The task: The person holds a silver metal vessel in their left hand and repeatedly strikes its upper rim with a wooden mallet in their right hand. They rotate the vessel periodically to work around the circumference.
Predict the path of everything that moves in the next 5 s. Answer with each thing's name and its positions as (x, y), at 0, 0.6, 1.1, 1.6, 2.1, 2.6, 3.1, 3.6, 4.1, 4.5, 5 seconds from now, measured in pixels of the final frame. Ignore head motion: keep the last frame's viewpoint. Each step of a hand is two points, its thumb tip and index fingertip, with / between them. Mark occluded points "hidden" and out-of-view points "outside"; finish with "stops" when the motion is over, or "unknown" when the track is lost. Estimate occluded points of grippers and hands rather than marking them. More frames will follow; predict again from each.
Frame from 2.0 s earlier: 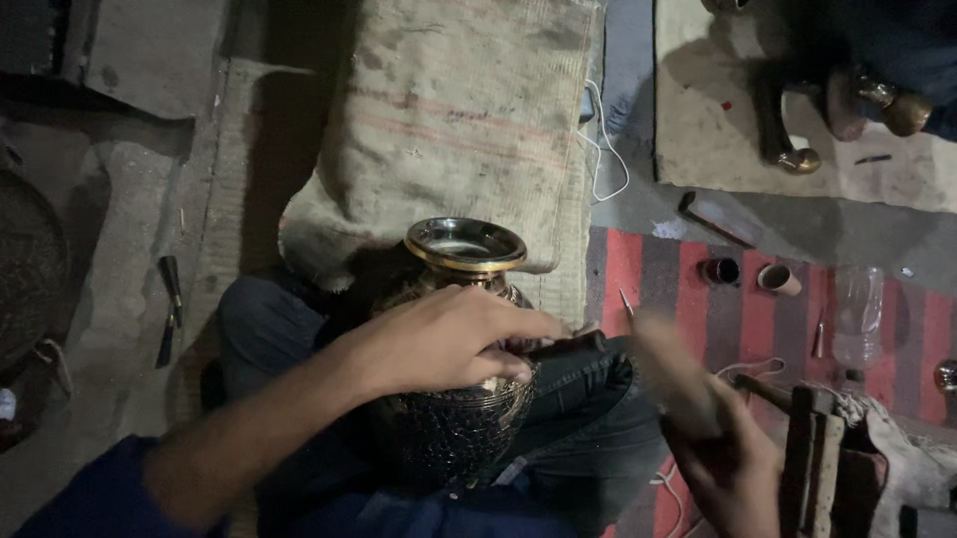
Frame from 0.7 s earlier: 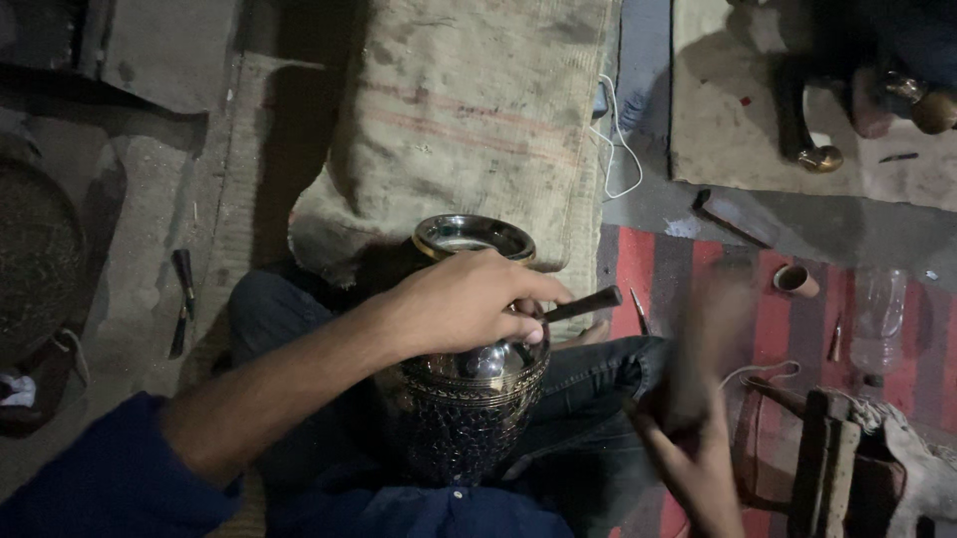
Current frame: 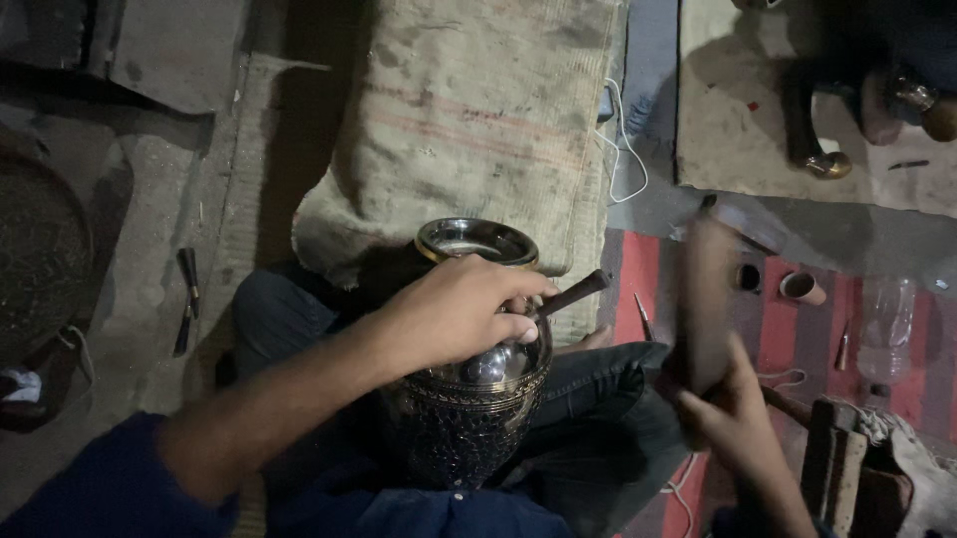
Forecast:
dark metal chisel: (570, 296) (550, 280) (518, 272) (512, 273) (492, 282) (508, 267) (520, 268) (513, 270) (572, 292) (575, 289) (583, 301)
flat wooden mallet: (703, 311) (700, 253) (647, 222) (616, 198) (617, 199) (665, 118) (647, 145) (615, 213) (651, 329) (613, 370) (715, 353)
left hand: (529, 334)/(552, 293) (526, 327)/(539, 280) (516, 323)/(511, 278) (518, 323)/(506, 294) (511, 333)/(495, 305) (518, 317)/(506, 283) (523, 321)/(512, 290) (520, 321)/(506, 298) (536, 335)/(560, 287) (540, 332)/(563, 288) (541, 336)/(575, 301)
right hand: (671, 396)/(697, 325) (686, 338)/(685, 278) (684, 290)/(675, 214) (675, 270)/(648, 190) (663, 263)/(642, 174) (668, 250)/(666, 184) (665, 263)/(659, 203) (676, 274)/(658, 197) (666, 400)/(688, 329) (642, 451)/(648, 376) (662, 406)/(708, 358)

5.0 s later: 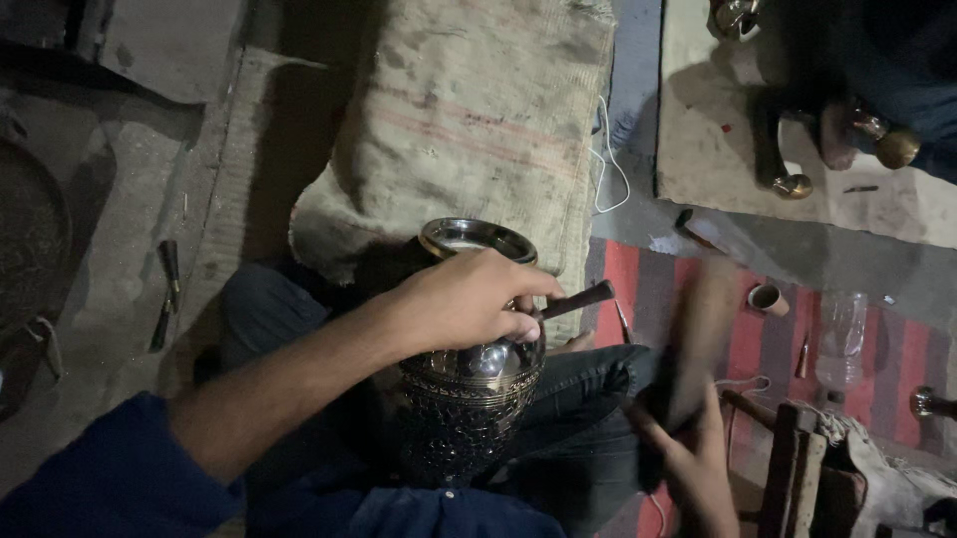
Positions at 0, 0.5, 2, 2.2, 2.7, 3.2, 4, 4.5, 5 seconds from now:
dark metal chisel: (573, 303) (578, 340) (523, 271) (500, 262) (484, 260) (549, 281) (577, 331) (575, 314) (544, 281)
flat wooden mallet: (691, 359) (650, 387) (641, 209) (612, 181) (592, 222) (613, 304) (658, 359) (715, 351) (683, 276)
left hand: (532, 337)/(565, 304) (529, 359)/(565, 339) (507, 318)/(504, 288) (503, 311)/(495, 292) (500, 310)/(490, 295) (520, 328)/(531, 294) (526, 360)/(551, 341) (526, 353)/(552, 323) (526, 331)/(529, 302)
right hand: (641, 408)/(684, 363) (621, 432)/(660, 392) (661, 286)/(645, 225) (663, 259)/(667, 235) (681, 262)/(652, 206) (633, 371)/(640, 313) (635, 407)/(662, 373) (669, 404)/(692, 369) (702, 351)/(705, 292)

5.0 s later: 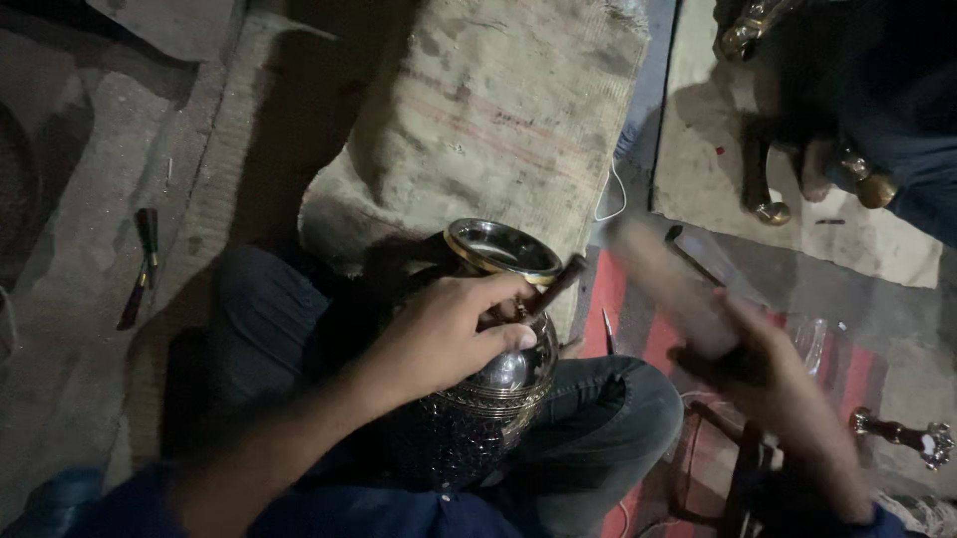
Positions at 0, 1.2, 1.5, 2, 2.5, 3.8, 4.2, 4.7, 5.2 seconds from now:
dark metal chisel: (553, 288) (548, 288) (580, 325) (577, 326) (536, 292) (544, 299) (471, 259) (461, 265) (494, 258)
flat wooden mallet: (676, 291) (689, 254) (693, 350) (755, 357) (735, 226) (640, 287) (635, 292) (608, 94) (579, 199)
left hand: (532, 337)/(535, 307) (528, 340)/(531, 300) (539, 369)/(563, 333) (530, 366)/(556, 334) (523, 344)/(530, 287) (521, 345)/(527, 298) (494, 305)/(477, 260) (493, 306)/(468, 262) (508, 309)/(493, 244)
right hand: (688, 366)/(695, 309) (674, 326)/(690, 267) (669, 393)/(685, 366) (685, 409)/(719, 374) (697, 324)/(707, 262) (682, 349)/(684, 279) (655, 355)/(665, 296) (622, 216)/(608, 136) (647, 250)/(627, 182)

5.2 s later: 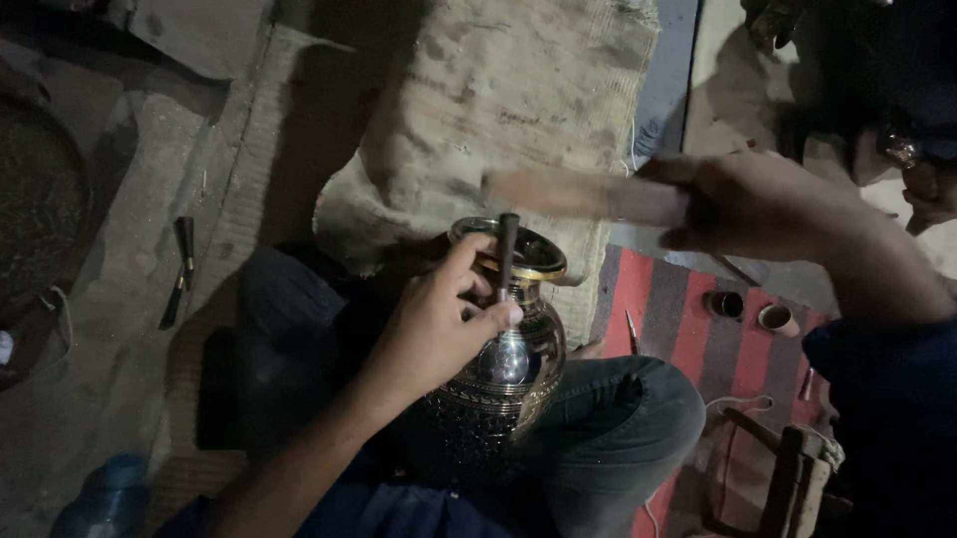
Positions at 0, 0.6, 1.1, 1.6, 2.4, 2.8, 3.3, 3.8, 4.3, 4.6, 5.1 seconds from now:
dark metal chisel: (505, 257) (547, 274) (579, 308) (543, 282) (513, 261) (484, 284) (474, 285) (529, 280) (582, 320) (594, 357) (503, 264)
flat wooden mallet: (595, 197) (638, 249) (801, 321) (719, 340) (617, 162) (591, 153) (561, 151) (646, 204) (684, 334) (680, 386) (634, 267)
left hand: (519, 307)/(505, 244) (529, 328)/(544, 259) (537, 350)/(577, 287) (538, 330)/(549, 287) (521, 313)/(513, 284) (509, 323)/(488, 303) (509, 328)/(482, 312) (529, 329)/(518, 302) (540, 363)/(559, 325) (541, 380)/(566, 351) (516, 320)/(512, 279)
right hand: (667, 248)/(644, 178) (667, 314)/(668, 248) (698, 374)/(740, 337) (667, 390)/(704, 364) (652, 244)/(651, 175) (659, 232)/(637, 142) (669, 223)/(657, 154) (673, 273)/(675, 215) (681, 385)/(712, 333) (668, 428)/(703, 394) (669, 329)/(681, 263)

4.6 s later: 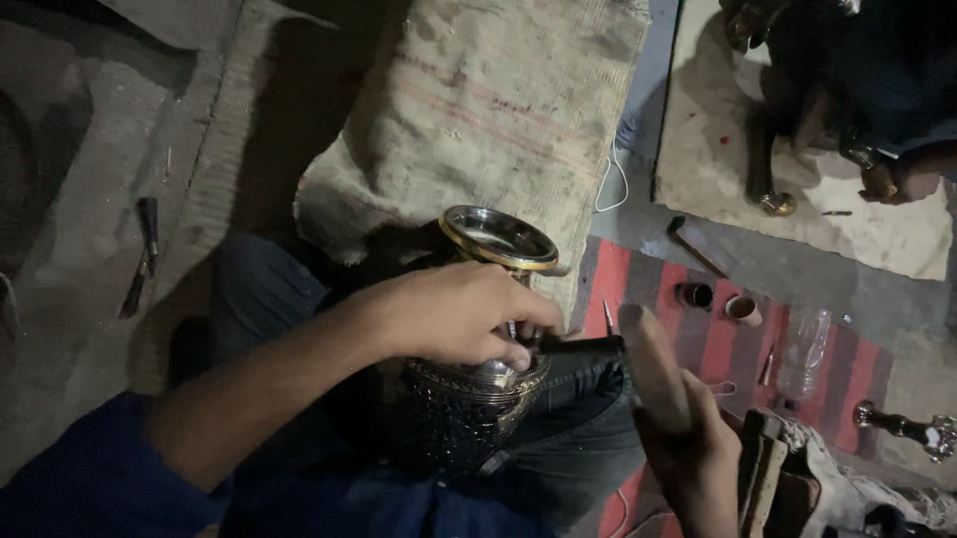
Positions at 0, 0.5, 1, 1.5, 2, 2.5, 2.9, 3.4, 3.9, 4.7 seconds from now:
dark metal chisel: (579, 347) (490, 253) (506, 261) (482, 267) (448, 301) (473, 266) (575, 347) (567, 374) (498, 269) (486, 277)
flat wooden mallet: (655, 374) (616, 258) (675, 160) (568, 180) (510, 146) (683, 266) (567, 417) (666, 468) (619, 374) (602, 224)
left hand: (527, 369)/(551, 341) (502, 310)/(498, 269) (511, 315)/(512, 270) (505, 315)/(487, 283) (490, 331)/(464, 312) (501, 312)/(494, 281) (517, 371)/(558, 342) (509, 381)/(555, 366) (511, 322)/(516, 263) (500, 327)/(493, 279)
right hand: (642, 415)/(676, 381) (647, 320)/(660, 256) (676, 254)/(695, 175) (671, 212)/(650, 160) (613, 203)/(585, 128) (664, 344)/(718, 261) (549, 481)/(587, 425) (574, 471)/(647, 452) (603, 436)/(650, 384) (657, 285)/(651, 210)

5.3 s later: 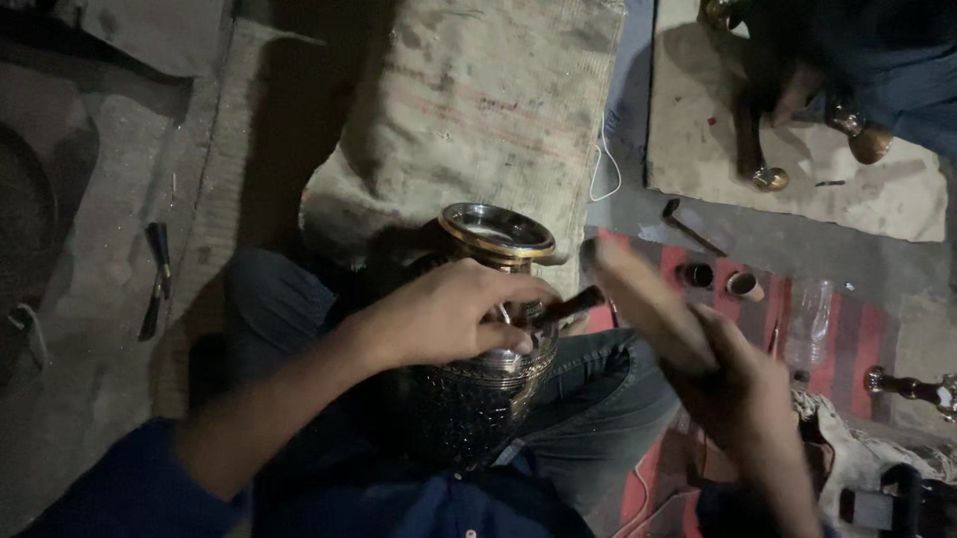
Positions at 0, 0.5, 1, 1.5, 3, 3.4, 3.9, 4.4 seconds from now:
dark metal chisel: (565, 309) (566, 367) (476, 273) (468, 280) (576, 365) (572, 366) (490, 278) (482, 284)
flat wooden mallet: (652, 311) (638, 400) (587, 311) (575, 144) (713, 459) (683, 456) (611, 344) (597, 240)
left hand: (527, 350)/(560, 300) (521, 373)/(573, 357) (498, 315)/(489, 279) (494, 318)/(476, 281) (522, 375)/(568, 355) (521, 373)/(564, 356) (505, 322)/(498, 278) (504, 326)/(490, 295)
right hand: (663, 364)/(694, 311) (631, 416)/(653, 425) (645, 356)/(648, 311) (662, 227)/(639, 168) (589, 461)/(648, 427) (595, 453)/(649, 423) (619, 408)/(649, 350) (677, 276)/(665, 212)

